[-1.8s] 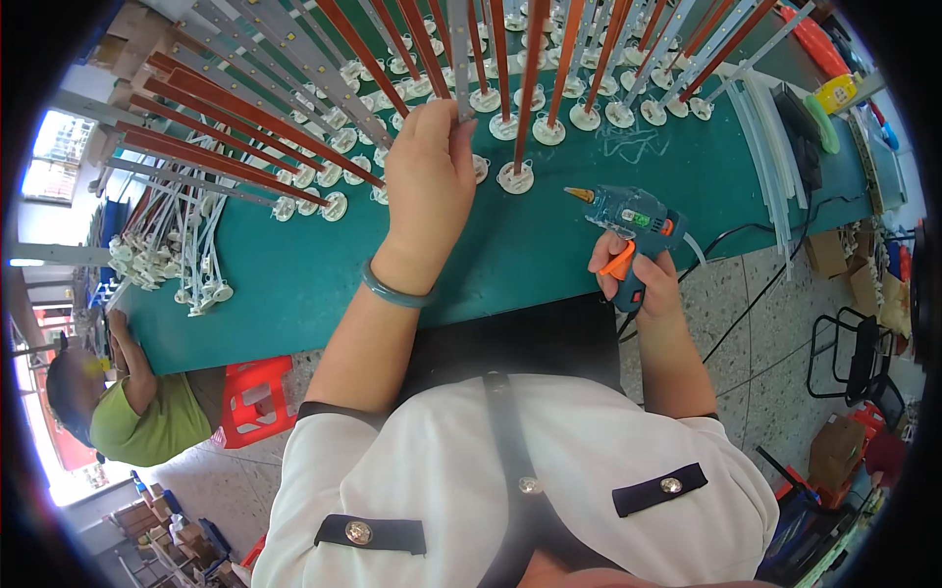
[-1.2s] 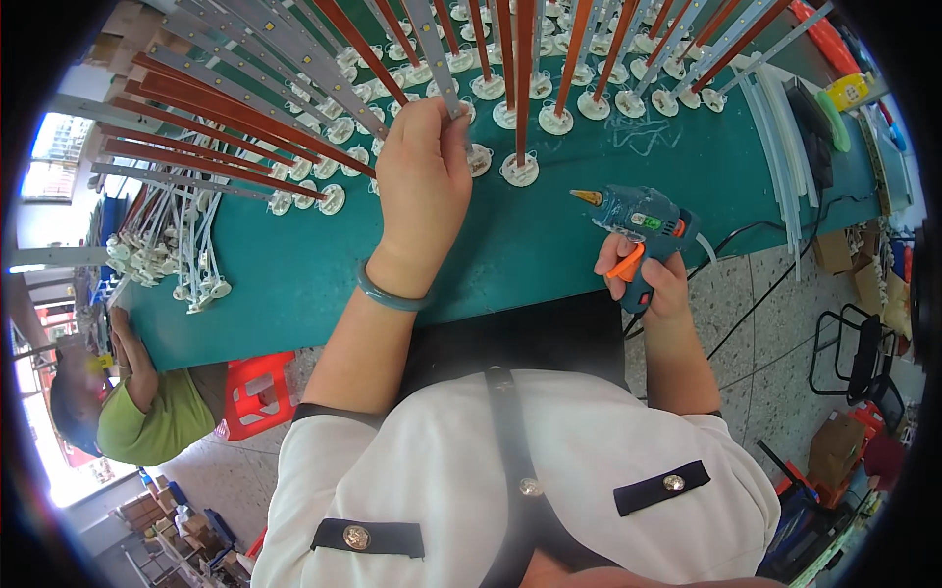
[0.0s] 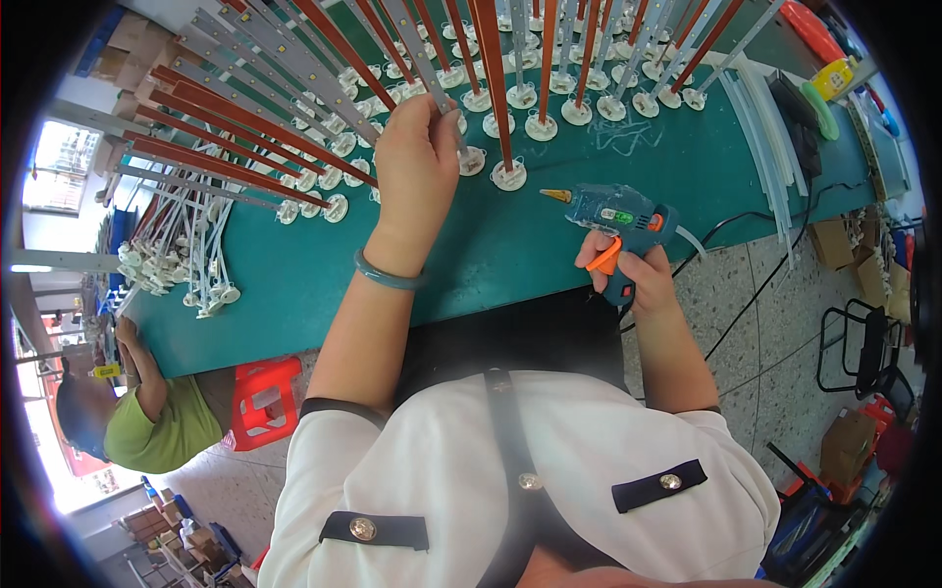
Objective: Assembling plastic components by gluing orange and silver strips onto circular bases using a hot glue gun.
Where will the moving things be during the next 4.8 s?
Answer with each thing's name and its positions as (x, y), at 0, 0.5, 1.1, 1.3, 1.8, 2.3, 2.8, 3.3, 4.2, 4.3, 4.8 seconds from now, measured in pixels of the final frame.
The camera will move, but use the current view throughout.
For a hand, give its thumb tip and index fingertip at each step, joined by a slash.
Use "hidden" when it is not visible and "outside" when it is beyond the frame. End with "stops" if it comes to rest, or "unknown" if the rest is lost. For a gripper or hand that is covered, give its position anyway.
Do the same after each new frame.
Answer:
teal hot glue gun: (626, 220) (622, 219) (618, 221) (620, 220) (620, 217) (638, 221) (640, 226) (626, 225) (678, 191) (686, 189) (654, 209)
orange-backed strip on round white base: (497, 91) (497, 91) (533, 88) (558, 112) (569, 107) (495, 82) (512, 88) stops
left hand: (450, 117)/(445, 108) (458, 146)/(427, 109) (526, 215)/(520, 178) (524, 206)/(518, 169) (519, 163)/(501, 150) (521, 131)/(510, 124) (498, 200)/(484, 153) (502, 228)/(493, 187) (504, 221)/(500, 182) (505, 225)/(504, 185) (522, 279)/(531, 230)
right hand: (622, 254)/(597, 237) (622, 255)/(598, 233) (624, 253)/(598, 234) (626, 253)/(598, 234) (630, 254)/(604, 236) (642, 256)/(614, 238) (640, 256)/(615, 237) (640, 252)/(614, 237) (694, 193)/(669, 219) (711, 180)/(689, 216) (642, 207)/(637, 201)

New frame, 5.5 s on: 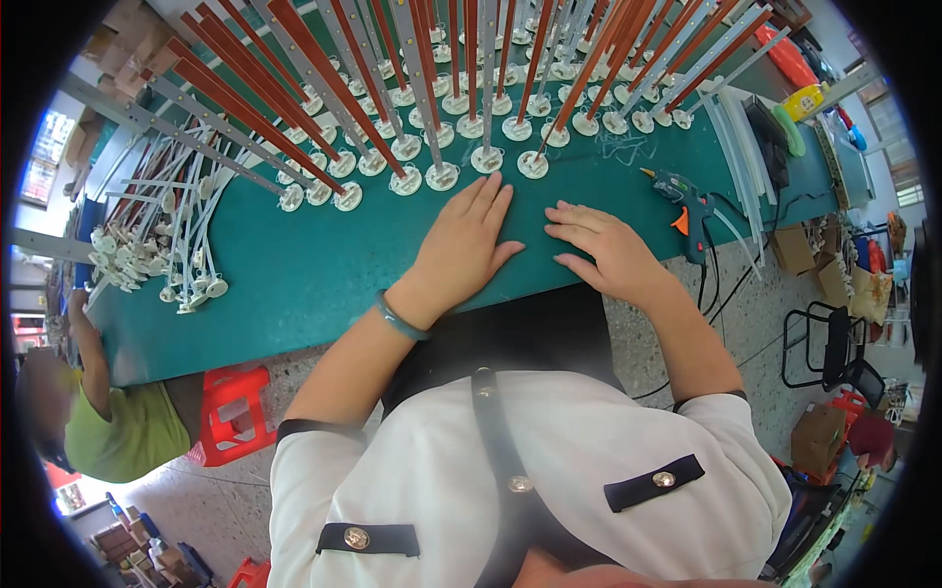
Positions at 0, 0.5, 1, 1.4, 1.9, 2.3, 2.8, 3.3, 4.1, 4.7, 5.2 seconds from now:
orange-backed strip on round white base: (575, 91) (586, 91) (685, 176) (675, 177) (645, 130) (585, 92) (576, 96) (576, 96) (576, 96) (600, 97) (599, 97)
left hand: (514, 241)/(515, 192) (513, 253)/(519, 211) (517, 221)/(533, 173) (516, 211)/(516, 207) (506, 231)/(504, 224) (494, 250)/(490, 246) (493, 255)/(490, 252) (475, 281)/(473, 279) (337, 448)/(329, 434) (369, 415)/(362, 405) (372, 411)/(366, 401)
right hand: (563, 259)/(553, 228) (548, 152)/(556, 141) (592, 198)/(592, 196) (582, 204)/(583, 199) (572, 167)/(576, 164) (550, 145)/(556, 138) (494, 192)/(481, 176) (619, 314)/(622, 312) (594, 279)/(592, 272) (508, 181)/(516, 179) (512, 173)/(518, 174)

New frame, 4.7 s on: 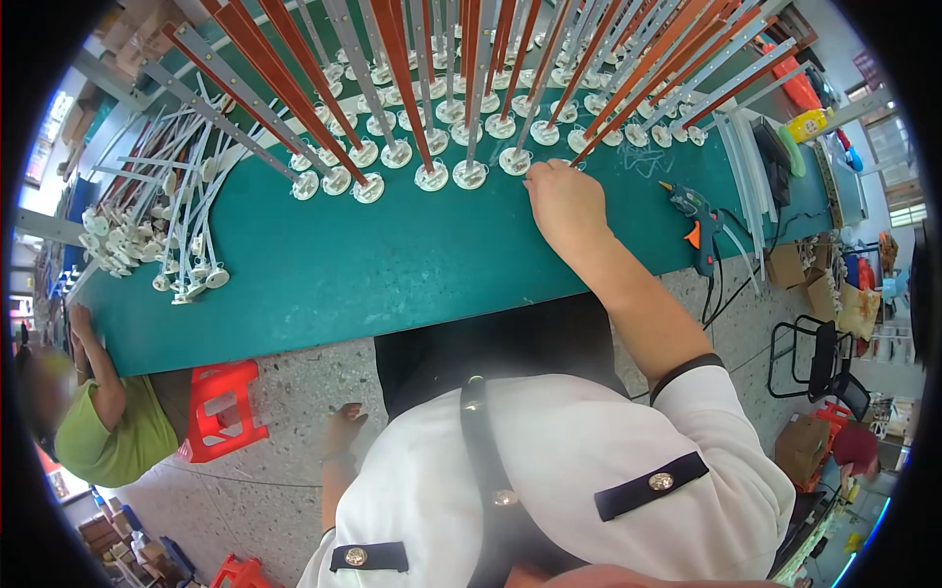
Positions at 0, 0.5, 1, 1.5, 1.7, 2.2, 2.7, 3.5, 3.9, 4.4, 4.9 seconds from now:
teal hot glue gun: (701, 216) (701, 216) (701, 216) (701, 216) (701, 216) (701, 216) (701, 216) (701, 216) (701, 216) (705, 228) (720, 207)
left hand: (364, 417)/(356, 406) (366, 412)/(359, 401) (362, 415)/(357, 406) (364, 414)/(359, 407) (365, 412)/(361, 405) (365, 412)/(362, 406) (365, 412)/(362, 405) (353, 396)/(350, 386) (361, 408)/(357, 400) (343, 389)/(336, 397) (165, 255)/(164, 246)
right hand: (528, 184)/(535, 183) (532, 176)/(537, 178) (551, 190)/(554, 183) (538, 184)/(542, 180) (532, 176)/(539, 169) (539, 174)/(542, 171) (536, 168)/(544, 170) (597, 233)/(598, 231) (676, 390)/(671, 387) (698, 256)/(722, 260) (703, 227)/(707, 219)

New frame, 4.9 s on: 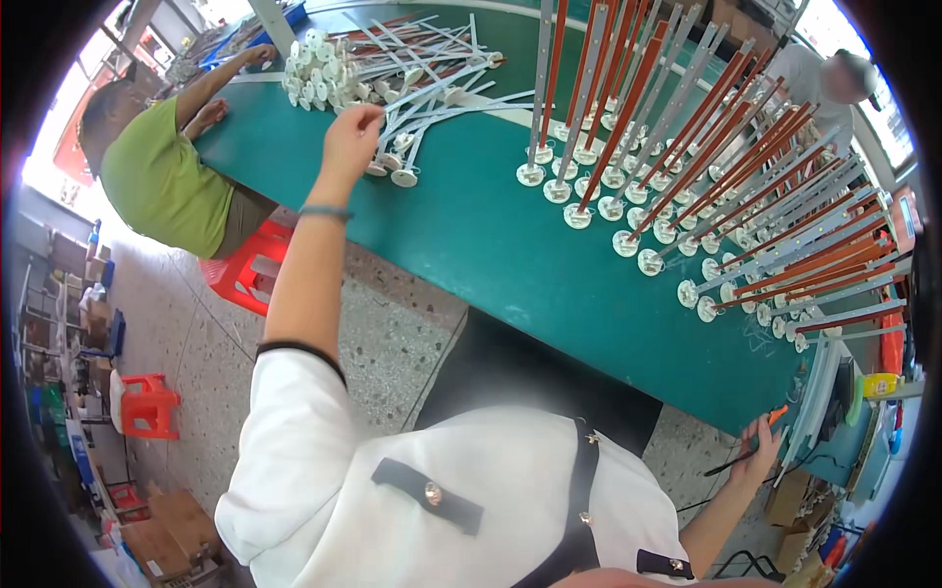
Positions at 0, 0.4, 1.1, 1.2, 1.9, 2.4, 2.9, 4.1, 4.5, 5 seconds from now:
teal hot glue gun: (784, 407) (742, 403) (643, 335) (638, 334) (634, 330) (636, 333) (630, 323) (641, 320) (668, 326) (673, 331)
silver and orange LED strip on round white base: hidden hidden (633, 228) (615, 220) (624, 223) (589, 214) (609, 213) (605, 211) (608, 178) (625, 183)
left hand: (375, 122)/(378, 116) (352, 102)/(346, 102) (592, 278)/(595, 269) (590, 276)/(593, 268) (592, 274)/(594, 269) (596, 273)/(601, 264) (588, 264)/(601, 257) (585, 264)/(597, 259) (600, 221)/(606, 212) (605, 229)/(615, 203)
right hand: (761, 418)/(767, 415) (726, 424)/(719, 406) (622, 364)/(624, 353) (618, 361)/(623, 352) (613, 358)/(624, 346) (616, 362)/(621, 349) (615, 353)/(618, 341) (621, 352)/(629, 334) (648, 351)/(644, 335) unknown

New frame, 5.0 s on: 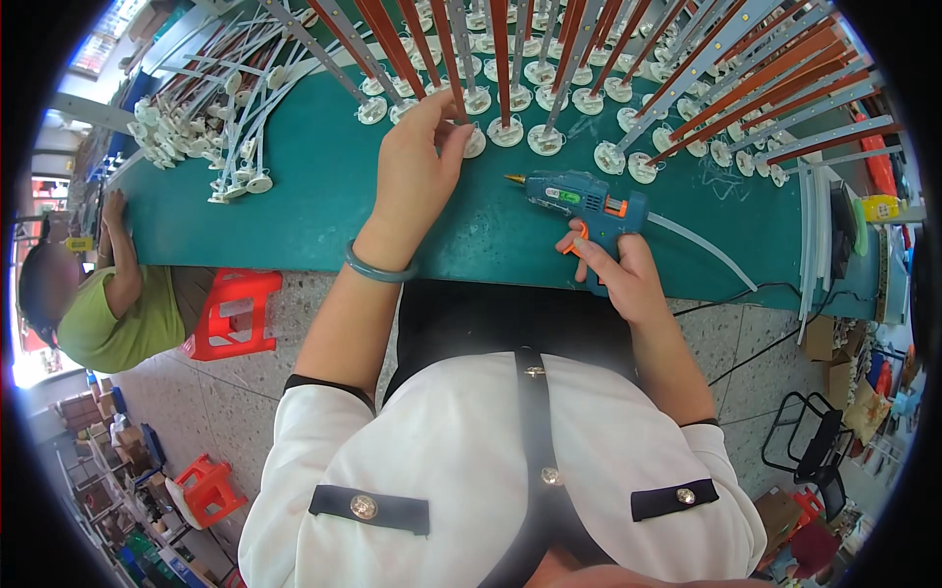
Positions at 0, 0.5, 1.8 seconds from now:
left hand: (465, 126)/(461, 94) (345, 182)/(325, 193) (248, 208)/(240, 202)

